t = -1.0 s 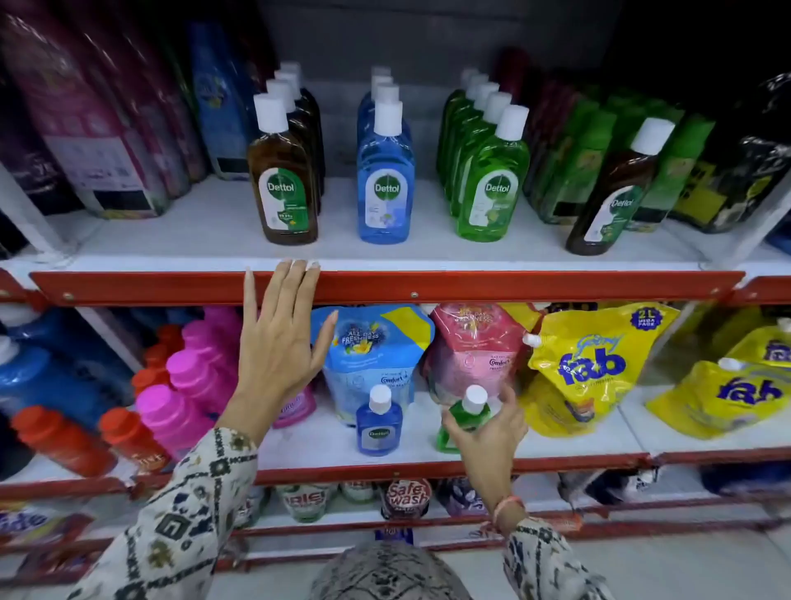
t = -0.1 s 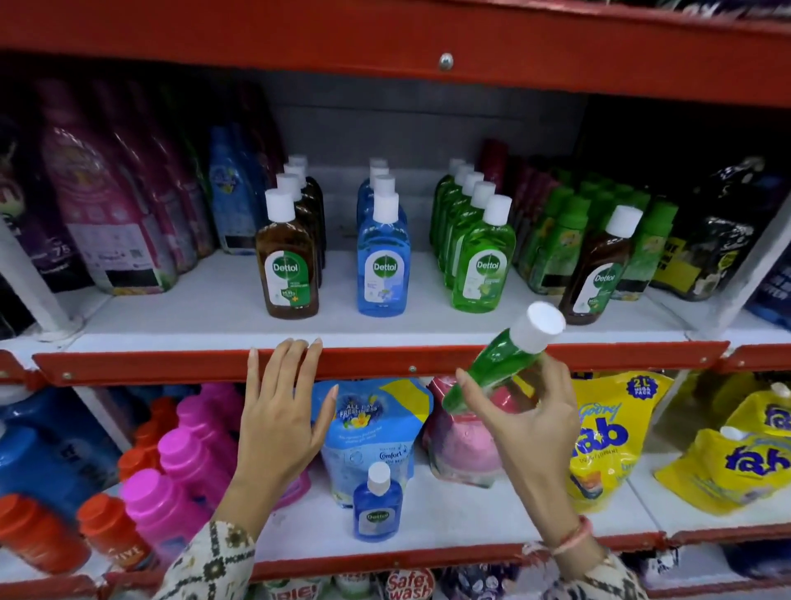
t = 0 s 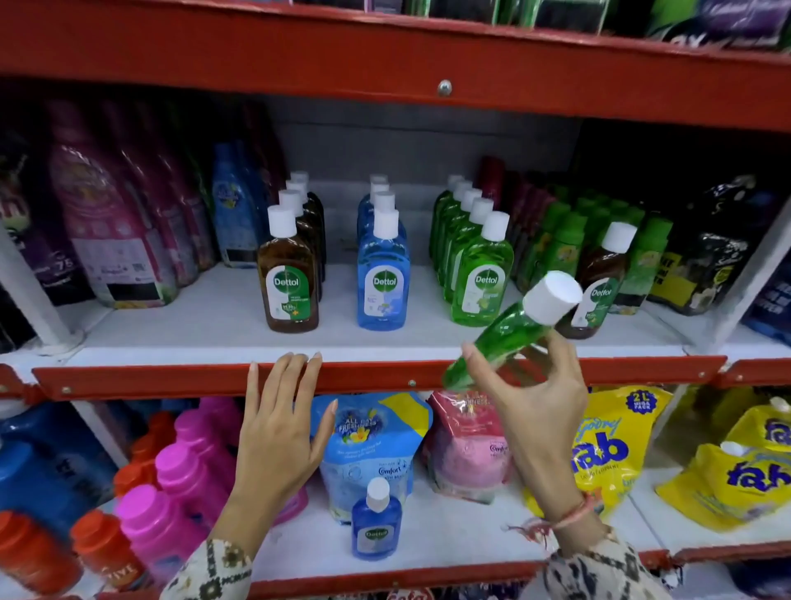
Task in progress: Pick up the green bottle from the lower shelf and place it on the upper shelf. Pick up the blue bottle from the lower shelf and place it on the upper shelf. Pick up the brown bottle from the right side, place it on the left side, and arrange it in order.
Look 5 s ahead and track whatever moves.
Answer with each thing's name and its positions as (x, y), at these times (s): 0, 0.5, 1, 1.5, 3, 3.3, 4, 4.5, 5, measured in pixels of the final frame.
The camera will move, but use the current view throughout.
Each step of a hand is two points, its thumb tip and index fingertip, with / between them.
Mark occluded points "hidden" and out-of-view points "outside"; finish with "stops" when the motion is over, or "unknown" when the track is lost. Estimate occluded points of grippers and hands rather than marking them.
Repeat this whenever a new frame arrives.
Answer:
green Dettol bottle: (512, 333) (495, 293) stops
blue Dettol bottle: (376, 522) (376, 522) (376, 522) (376, 522) (408, 302) (389, 296) stops
brown Dettol bottle: (596, 285) (596, 285) (596, 285) (596, 285) (596, 285) (596, 285) (596, 285) (595, 285) (576, 283)
left hand: (328, 401)/(310, 358) (328, 409)/(312, 357) (323, 384)/(312, 336) (322, 383)/(310, 339) (324, 388)/(312, 342) (325, 390)/(313, 345) (323, 389)/(313, 347) (324, 387)/(307, 349) (321, 385)/(304, 351)
right hand: (471, 350)/(513, 326) (469, 294)/(512, 286) (467, 298)/(514, 285) (412, 417)/(454, 381) (370, 309)/(416, 296) (355, 295)/(408, 298) (398, 306)/(431, 291) (565, 311)/(617, 307) (543, 295)/(592, 299)

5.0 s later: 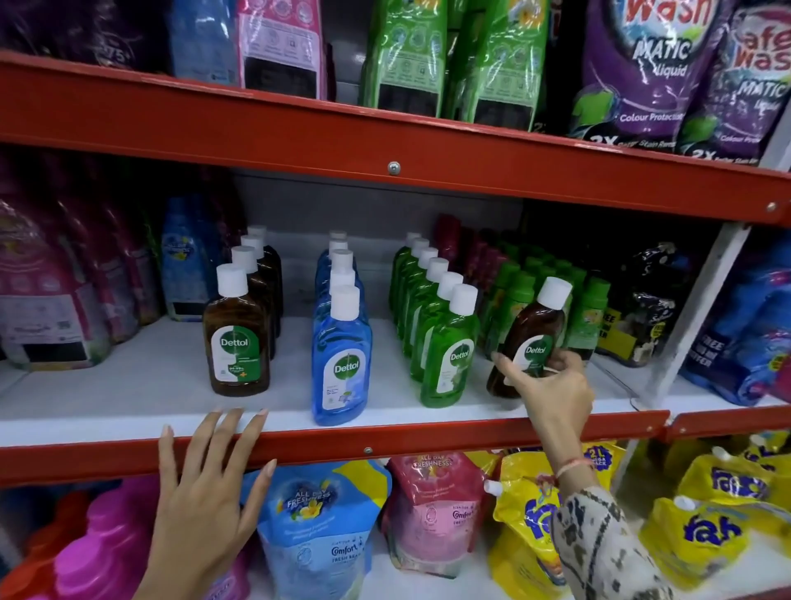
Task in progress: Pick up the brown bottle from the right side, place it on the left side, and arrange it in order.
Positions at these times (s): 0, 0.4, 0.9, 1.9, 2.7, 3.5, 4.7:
brown Dettol bottle: (529, 341) (365, 344) (226, 360) stops
left hand: (267, 458)/(250, 418) (197, 463)/(179, 418) (196, 467)/(182, 424) (190, 396)/(193, 359) (286, 401)/(285, 362) (316, 382)/(313, 359) (450, 366)/(426, 356)
right hand: (499, 353)/(545, 356) (319, 381)/(383, 350) (180, 386)/(258, 362) (247, 413)/(258, 375) (367, 392)/(382, 367) (368, 403)/(370, 375) (471, 399)/(462, 362)

